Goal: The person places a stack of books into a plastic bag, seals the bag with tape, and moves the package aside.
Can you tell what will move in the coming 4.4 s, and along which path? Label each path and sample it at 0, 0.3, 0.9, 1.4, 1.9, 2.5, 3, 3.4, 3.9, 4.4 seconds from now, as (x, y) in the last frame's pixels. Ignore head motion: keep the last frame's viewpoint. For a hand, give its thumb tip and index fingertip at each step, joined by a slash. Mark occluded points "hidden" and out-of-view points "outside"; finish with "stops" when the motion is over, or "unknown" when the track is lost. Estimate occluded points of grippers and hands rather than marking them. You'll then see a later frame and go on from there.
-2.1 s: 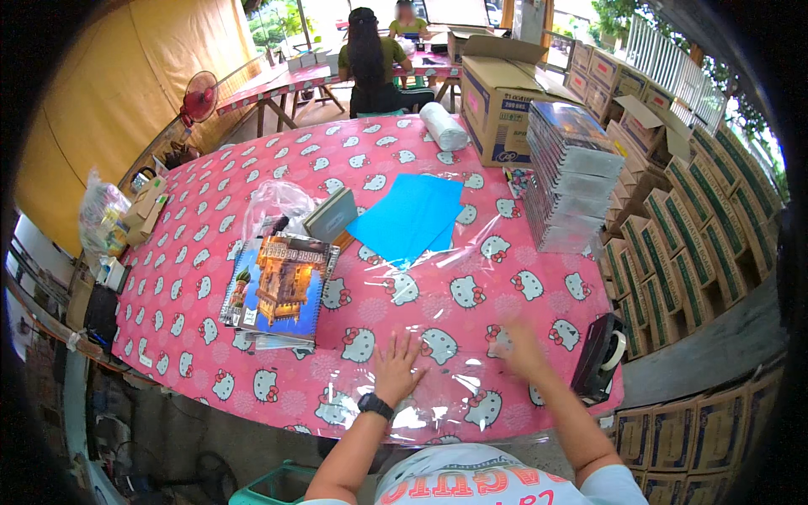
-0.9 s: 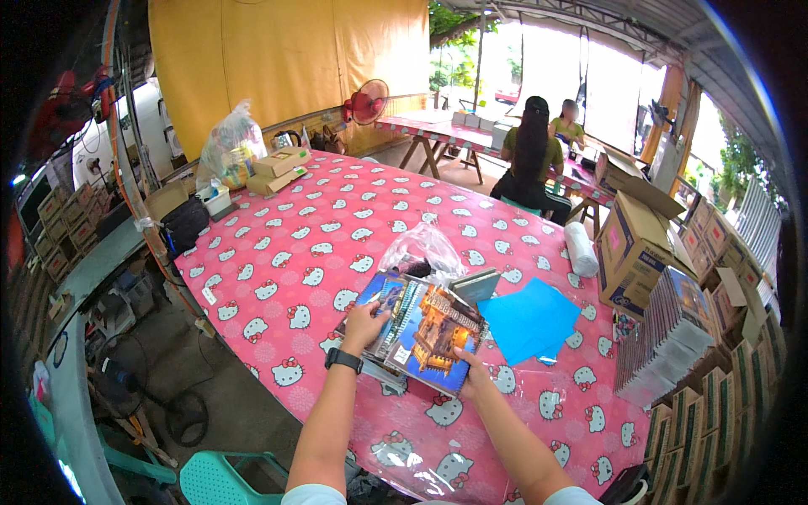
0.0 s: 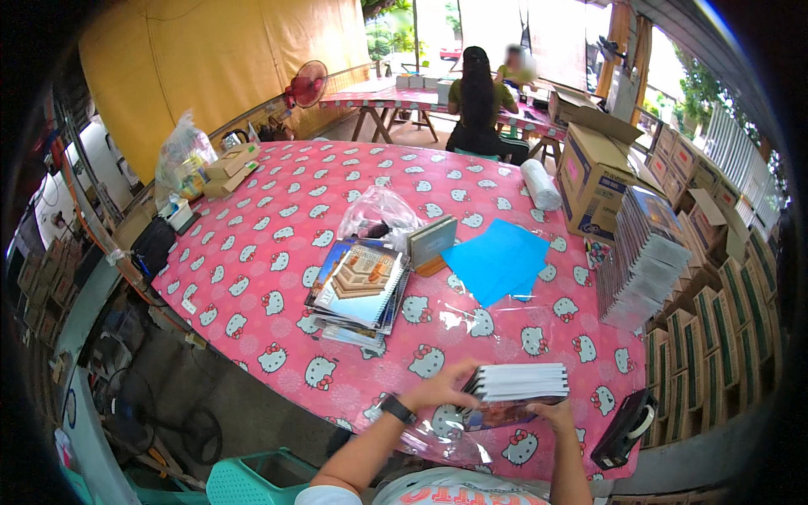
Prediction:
stack of spiral notebooks: (515, 391) (509, 396) (504, 407) (505, 410) (503, 409) (499, 416) (504, 412) (504, 408) (495, 399) (524, 408)
single spiral notebook: (360, 283) (356, 282) (495, 366) (560, 285) (469, 322) (521, 383) (508, 388) (504, 373) hidden hidden
left hand: (470, 392)/(466, 344) (367, 294)/(360, 269) (468, 349)/(478, 351) (509, 326)/(528, 310) (489, 302)/(494, 287) (524, 382)/(544, 373) (549, 367)/(555, 366) (444, 429)/(463, 356) (480, 420)/(468, 366) (496, 422)/(498, 376)
right hand: (526, 406)/(534, 383) (520, 413)/(536, 380) (514, 425)/(541, 383) (517, 428)/(541, 388) (516, 429)/(528, 392) (512, 432)/(530, 392) (518, 424)/(545, 382) (512, 425)/(530, 381) (502, 430)/(525, 385) (542, 422)/(533, 413)

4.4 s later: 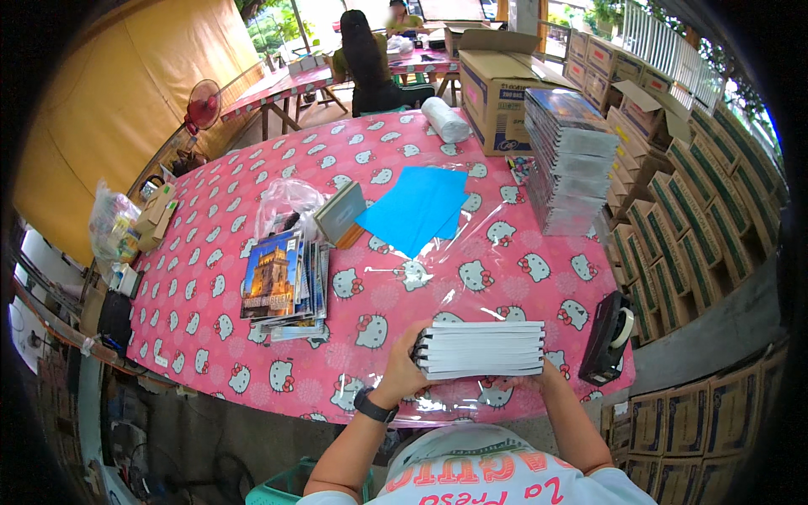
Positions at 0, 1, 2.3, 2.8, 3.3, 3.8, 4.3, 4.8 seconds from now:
stack of spiral notebooks: (480, 351) (442, 328) (455, 356) (456, 322) (446, 322) (450, 323) (453, 319) (443, 320)
clear plastic wrap: (454, 331) (454, 331) (454, 331) (454, 331) (464, 333) (460, 332) (441, 332) (435, 330)
left hand: (453, 374)/(436, 326) (439, 367)/(411, 323) (442, 348)/(438, 343) (437, 321)/(436, 323) (429, 319)/(427, 323) (454, 283)/(422, 260) (479, 305)/(452, 277) (374, 280)/(355, 269)
right hand: (510, 358)/(501, 350) (439, 339)/(433, 329) (506, 346)/(520, 317) (532, 339)/(545, 322) (536, 332)/(541, 331) (508, 344)/(512, 321) (451, 387)/(437, 361) (442, 397)/(426, 383)

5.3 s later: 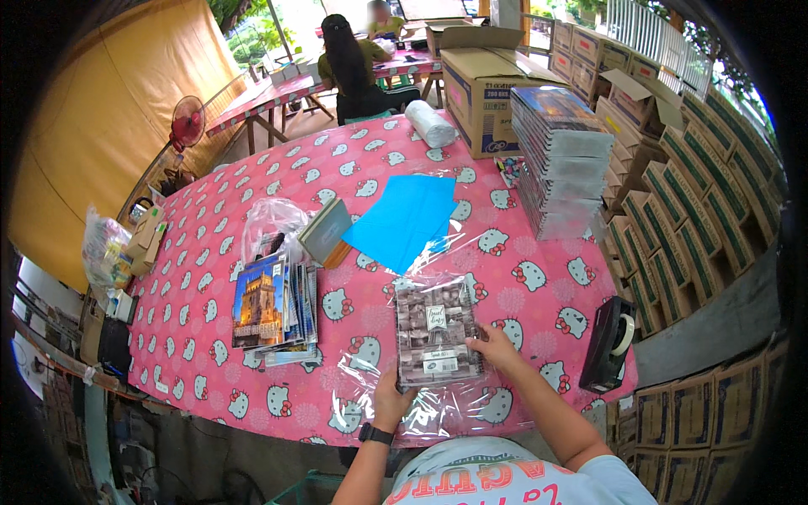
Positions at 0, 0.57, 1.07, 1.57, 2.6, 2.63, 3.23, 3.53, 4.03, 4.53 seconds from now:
clear plastic wrap: (432, 353) (431, 355) (441, 356) (440, 354) (443, 346) (442, 346) (441, 348) (445, 347) stops
left hand: (417, 388)/(400, 361) (400, 342)/(397, 332) (408, 340)/(415, 338) (407, 343)/(405, 341) (404, 313)/(387, 305) (402, 302)/(384, 293) (420, 350)/(417, 322) (428, 347)/(419, 312) (450, 351)/(457, 318) (449, 348)/(455, 316)
right hand: (464, 341)/(468, 325) (454, 341)/(474, 320) (468, 350)/(484, 318) (465, 349)/(476, 316) (443, 332)/(453, 335) (441, 332)/(451, 336) (453, 334)/(450, 335) (468, 361)/(463, 307) (447, 358)/(454, 299) (623, 370)/(636, 363)

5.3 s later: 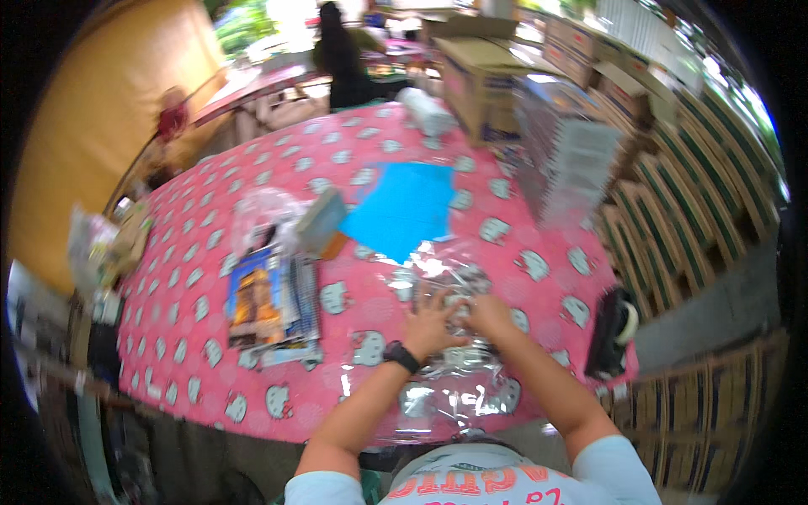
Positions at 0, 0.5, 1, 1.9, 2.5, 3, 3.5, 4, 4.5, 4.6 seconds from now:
stack of spiral notebooks: (454, 328) (459, 312) (453, 328) (453, 347) stops
clear plastic wrap: (452, 343) (456, 316) (452, 332) (450, 327) (450, 339) (453, 345) (453, 348) (453, 351) (456, 348) (459, 346)
left hand: (465, 345)/(462, 303) (436, 327)/(417, 316) (424, 349)/(417, 340) (392, 251)/(395, 254) (396, 283)/(389, 285) (422, 312)/(411, 297) (422, 303)/(419, 308) (424, 305)/(417, 303) (424, 305)/(425, 301) (425, 303)/(425, 302)
right hand: (459, 325)/(465, 309) (490, 318)/(495, 303) (489, 334)/(486, 329) (465, 247)/(464, 249) (451, 261)/(447, 255) (468, 286)/(466, 278) (463, 287)/(461, 293) (441, 294)/(441, 289) (433, 283)/(439, 277) (435, 284)/(439, 277)

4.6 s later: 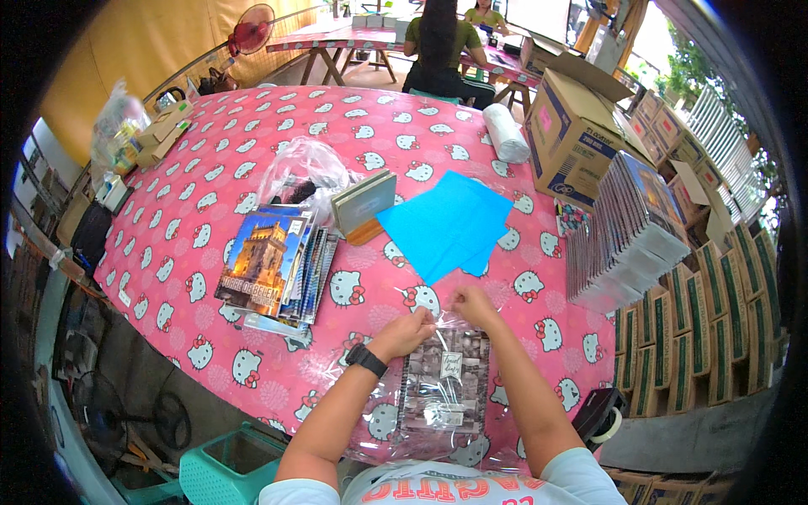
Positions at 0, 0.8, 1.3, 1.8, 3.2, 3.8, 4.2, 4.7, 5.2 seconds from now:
stack of spiral notebooks: (446, 380) (446, 380) (446, 380) (446, 380) (460, 358) (453, 367) (466, 381) (457, 364) (456, 372)
clear plastic wrap: (446, 380) (438, 393) (443, 397) (434, 391) (460, 358) (453, 367) (467, 382) (460, 368) (456, 373)
left hand: (431, 327)/(430, 325) (446, 356)/(447, 329) (439, 351)/(443, 335) (438, 349)/(441, 335) (432, 381)/(424, 332) (435, 405)/(426, 337) (446, 409)/(447, 398) (442, 396)/(447, 344) (411, 423)/(437, 364)
right hand: (446, 308)/(452, 303) (479, 384)/(482, 368) (587, 451)/(580, 455) (498, 406)/(492, 408) (476, 392)/(507, 335) (464, 398)/(502, 342) (481, 418)/(493, 380) (478, 411)/(471, 370) (474, 424)/(452, 383)

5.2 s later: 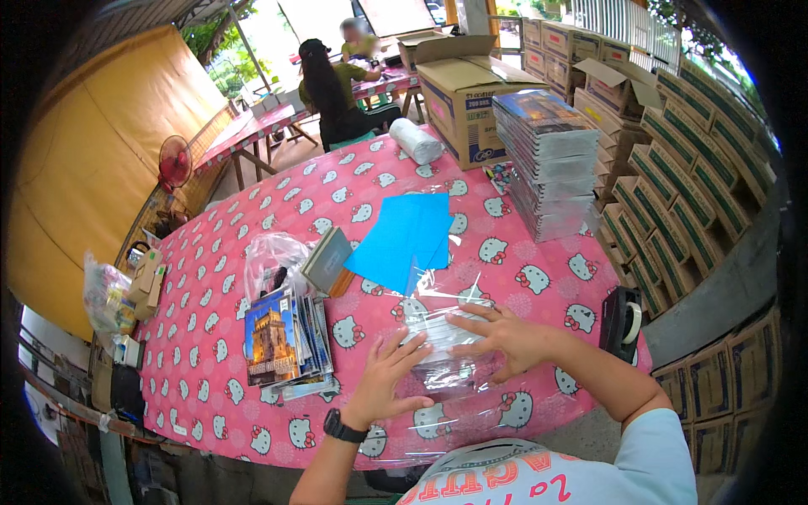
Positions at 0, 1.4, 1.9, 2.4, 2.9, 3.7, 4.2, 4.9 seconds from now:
clear plastic wrap: (452, 347) (456, 340) (458, 334) (449, 332) (450, 347) (453, 329) (454, 350) (458, 346)
left hand: (435, 405)/(431, 348) (443, 401)/(464, 342) (439, 376)/(440, 336) (433, 325)/(427, 313) (442, 362)/(444, 347) (439, 302)/(433, 294) (456, 395)/(445, 385) (453, 388)/(414, 352)
right hand: (495, 383)/(452, 357) (511, 318)/(515, 324) (505, 339)/(511, 310) (462, 315)/(454, 278) (471, 350)/(464, 335) (452, 299)/(462, 293) (468, 382)/(478, 377) (636, 357)/(636, 359)

